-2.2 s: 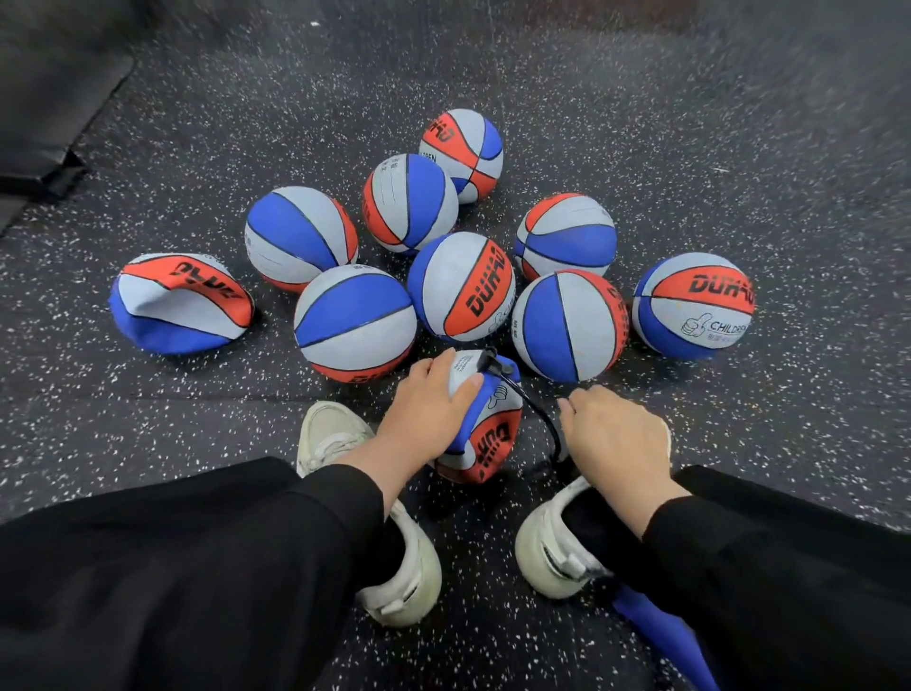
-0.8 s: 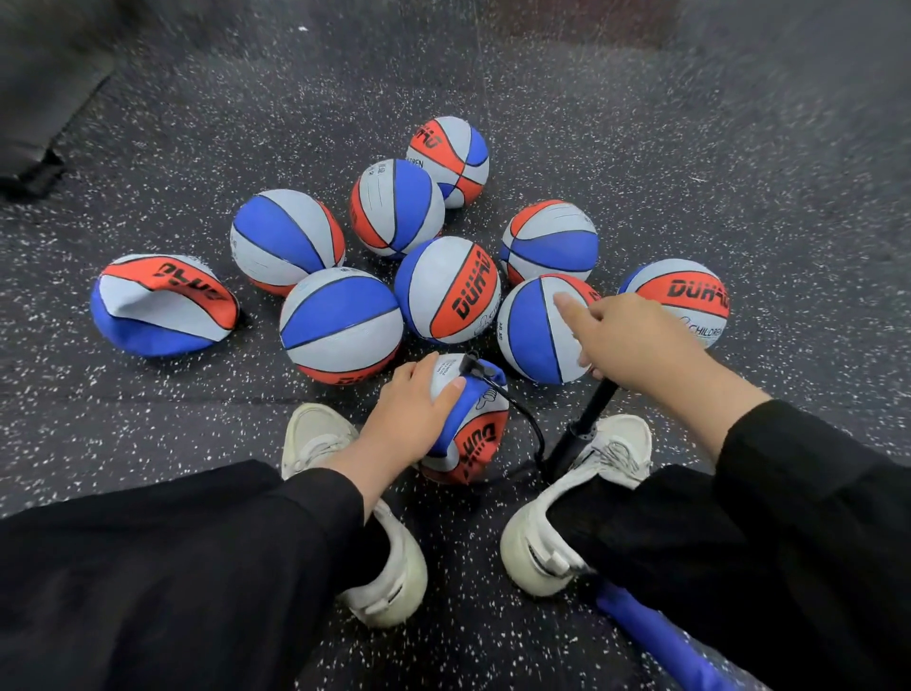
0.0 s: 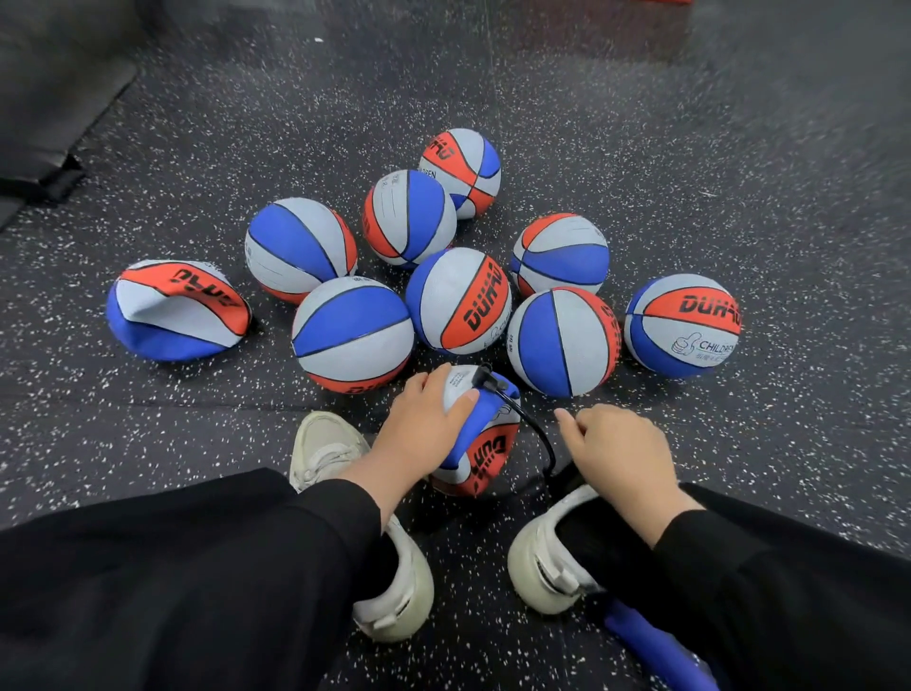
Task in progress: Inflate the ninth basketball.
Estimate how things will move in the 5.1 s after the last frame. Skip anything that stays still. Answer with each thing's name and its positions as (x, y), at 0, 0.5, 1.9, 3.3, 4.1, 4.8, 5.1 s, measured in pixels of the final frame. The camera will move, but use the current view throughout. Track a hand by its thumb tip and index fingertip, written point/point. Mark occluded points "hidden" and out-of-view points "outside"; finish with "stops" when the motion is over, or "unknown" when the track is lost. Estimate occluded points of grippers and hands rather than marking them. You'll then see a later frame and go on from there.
black hand pump with hose: (567, 474) (586, 455) (568, 477) (579, 456) (562, 476) (562, 480) (575, 464)
right hand: (561, 408)/(589, 443) (587, 341)/(618, 375) (564, 411)/(583, 432) (584, 375)/(602, 396) (564, 406)/(571, 418) (578, 415)/(577, 421) (594, 378)/(583, 367)

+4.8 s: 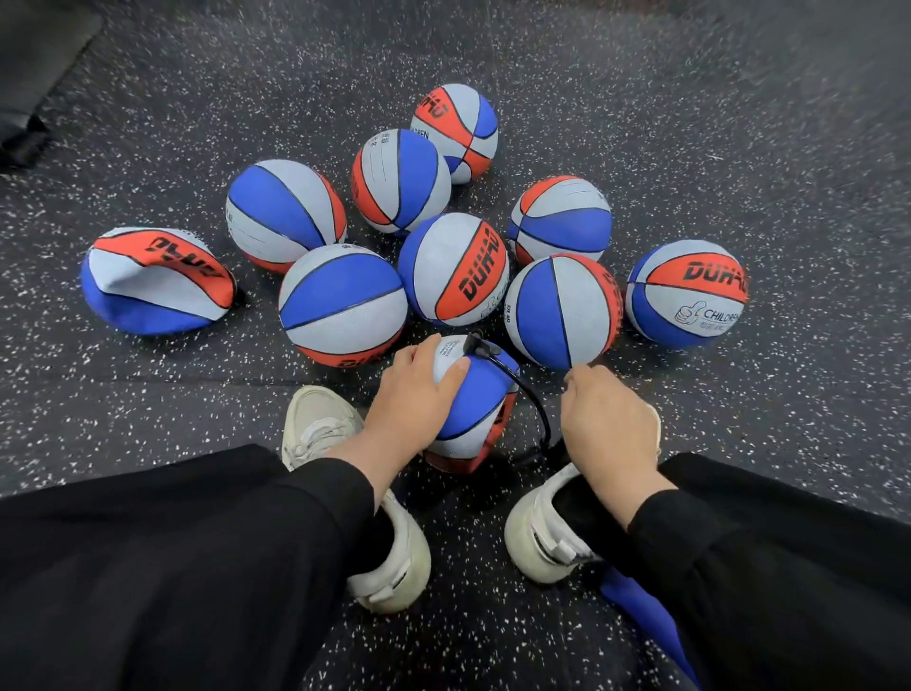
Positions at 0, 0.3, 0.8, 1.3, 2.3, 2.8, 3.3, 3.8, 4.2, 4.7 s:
black hand pump with hose: (561, 453) (575, 436) (564, 449) (587, 426) (592, 423) (567, 451) (577, 436) (578, 433) (568, 451) (588, 425)
right hand: (578, 387)/(577, 393) (595, 348)/(584, 336) (591, 380)/(583, 377) (611, 314)/(593, 293) (628, 298)/(610, 282) (580, 390)/(570, 385) (605, 346)/(595, 337) (591, 342)/(574, 331) (592, 371)/(581, 360) (606, 322)/(591, 308)

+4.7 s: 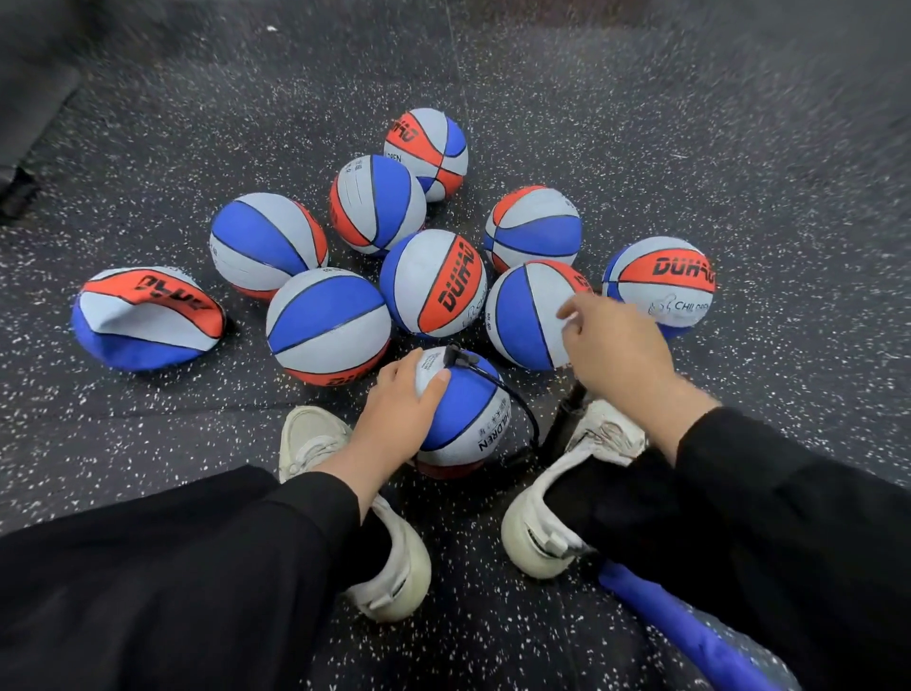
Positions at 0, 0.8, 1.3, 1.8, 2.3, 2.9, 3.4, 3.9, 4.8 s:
red, white and blue basketball: (457, 413) (455, 412) (455, 414) (456, 412) (456, 414) (457, 412) (462, 421) (461, 418) (439, 405)
black hand pump with hose: (565, 420) (555, 424) (545, 457) (563, 424) (557, 433) (548, 450) (537, 450) (537, 450) (567, 423)
left hand: (440, 371)/(420, 347) (442, 368)/(421, 346) (442, 369)/(420, 346) (439, 369)/(421, 346) (443, 372)/(423, 345) (447, 369)/(425, 344) (479, 407)/(445, 348) (495, 410)/(452, 346) (446, 375)/(391, 350)
right hand: (576, 322)/(562, 310) (568, 327)/(553, 319) (552, 398)/(551, 397) (580, 322)/(565, 312) (570, 355)/(558, 347) (546, 387)/(557, 394) (461, 380)/(473, 370) (459, 368)/(478, 362) (526, 313)/(531, 306)

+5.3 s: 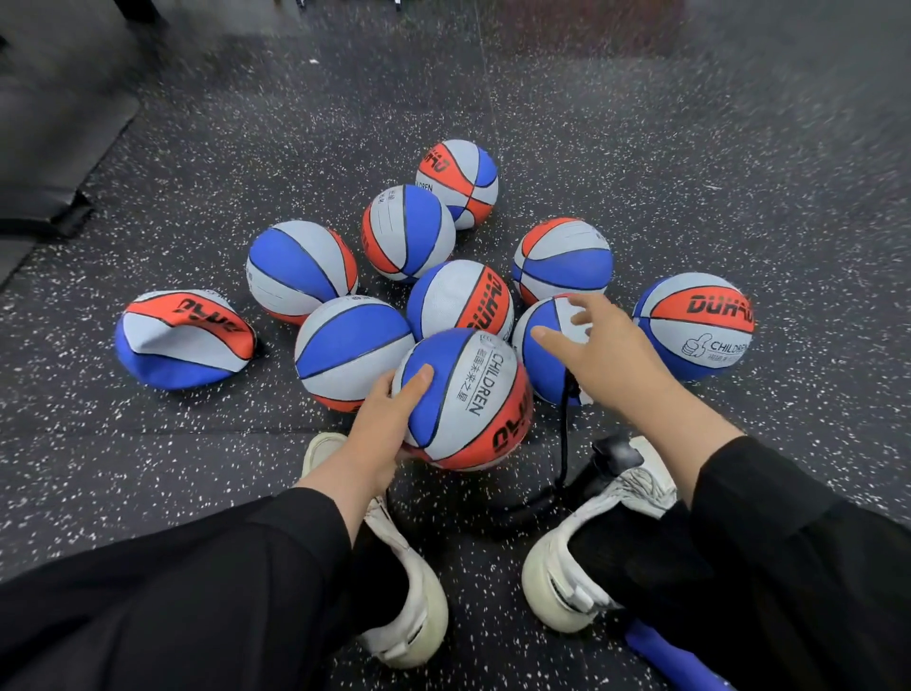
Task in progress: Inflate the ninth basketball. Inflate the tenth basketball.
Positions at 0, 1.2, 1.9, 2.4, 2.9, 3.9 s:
red, white and blue basketball: (463, 399) (137, 274) (183, 396) (187, 392) (181, 392) (174, 371)
deflated red, white and blue basketball: (184, 339) (184, 339) (184, 339) (184, 329) (182, 335) (445, 274)
left hand: (429, 364)/(425, 361) (160, 226)/(145, 214) (154, 318)/(136, 336) (178, 351)/(136, 295) (158, 350)/(126, 322) (401, 273)/(401, 275)
right hand: (535, 327)/(568, 296) (266, 295)/(284, 267) (209, 445)/(208, 396) (215, 432)/(199, 383) (231, 403)/(220, 351) (500, 245)/(484, 260)

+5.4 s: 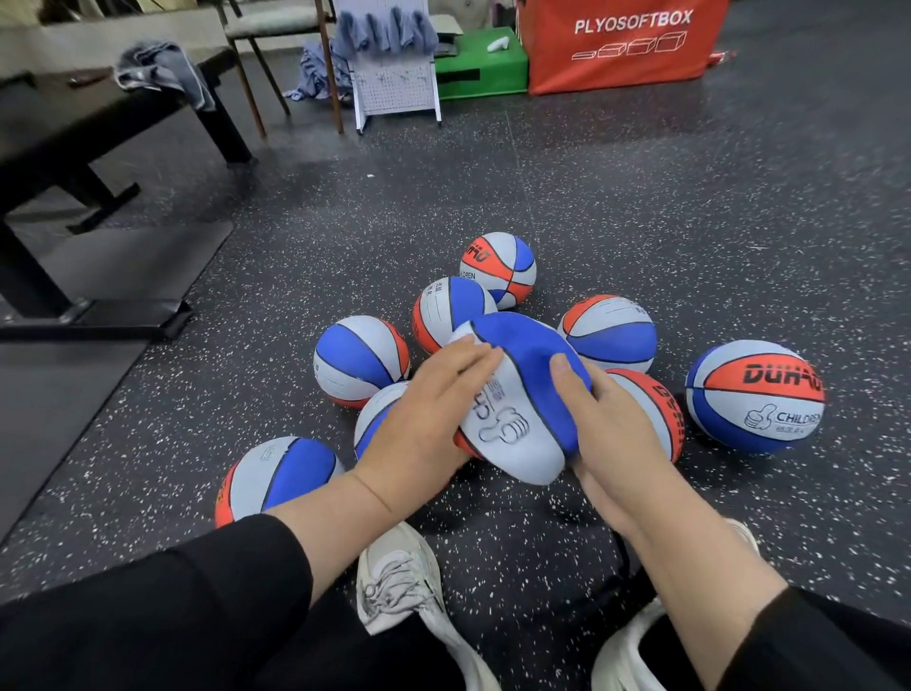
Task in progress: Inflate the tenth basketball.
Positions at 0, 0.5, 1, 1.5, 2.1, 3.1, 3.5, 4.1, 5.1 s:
deflated red, white and blue basketball: (515, 395) (524, 379) (508, 372) (517, 363) (517, 363) (522, 363) (517, 378) (526, 349) (534, 360)
left hand: (480, 420)/(490, 347) (454, 321)/(453, 320) (462, 353)/(458, 324) (483, 367)/(473, 320) (525, 385)/(538, 350) (463, 297)/(478, 311) (520, 390)/(443, 277) (480, 362)/(458, 283) (472, 394)/(510, 339)
right hand: (550, 359)/(532, 350) (581, 351)/(582, 317) (547, 355)/(568, 314) (537, 374)/(569, 322) (573, 344)/(554, 343) (517, 408)/(564, 326) (551, 355)/(575, 307) (536, 386)/(604, 293) (590, 324)/(590, 284)

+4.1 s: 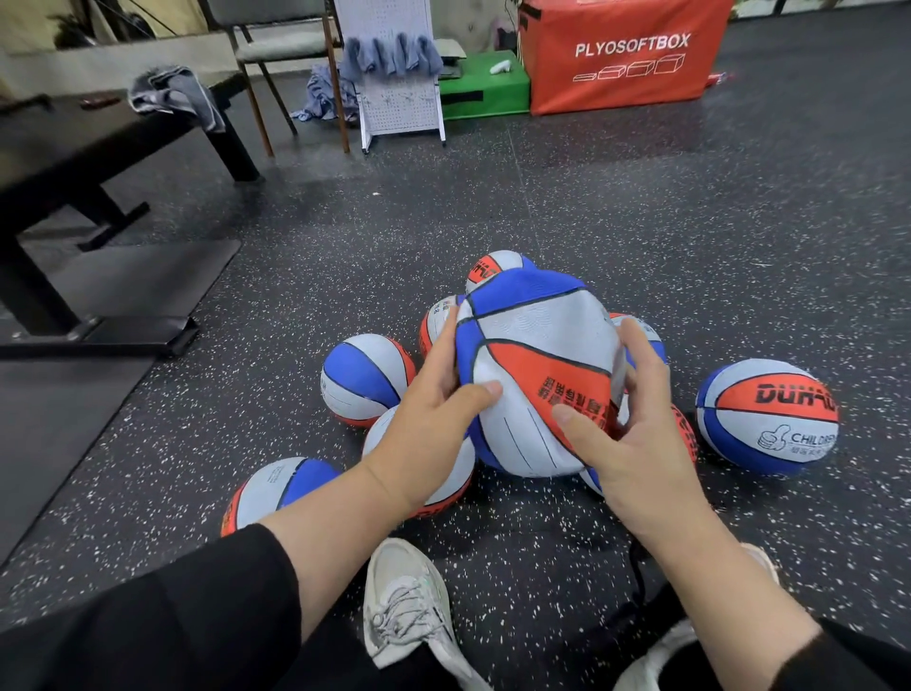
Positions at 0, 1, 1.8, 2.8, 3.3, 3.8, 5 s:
deflated red, white and blue basketball: (541, 373) (550, 385) (566, 363) (523, 371) (536, 400) (561, 435) (539, 507)
black hand pump with hose: (658, 604) (658, 604) (658, 604) (658, 604) (658, 604) (658, 604) (672, 629)
left hand: (494, 386)/(472, 307) (487, 419)/(525, 363) (550, 451)/(533, 365) (423, 339)/(473, 342) (483, 343)/(499, 352) (517, 475)/(532, 331) (534, 527)/(511, 446)
right hand: (553, 412)/(620, 318) (611, 353)/(604, 308) (599, 377)/(625, 315) (544, 407)/(607, 308) (575, 433)/(596, 331) (605, 450)/(591, 349) (603, 509)/(639, 534)

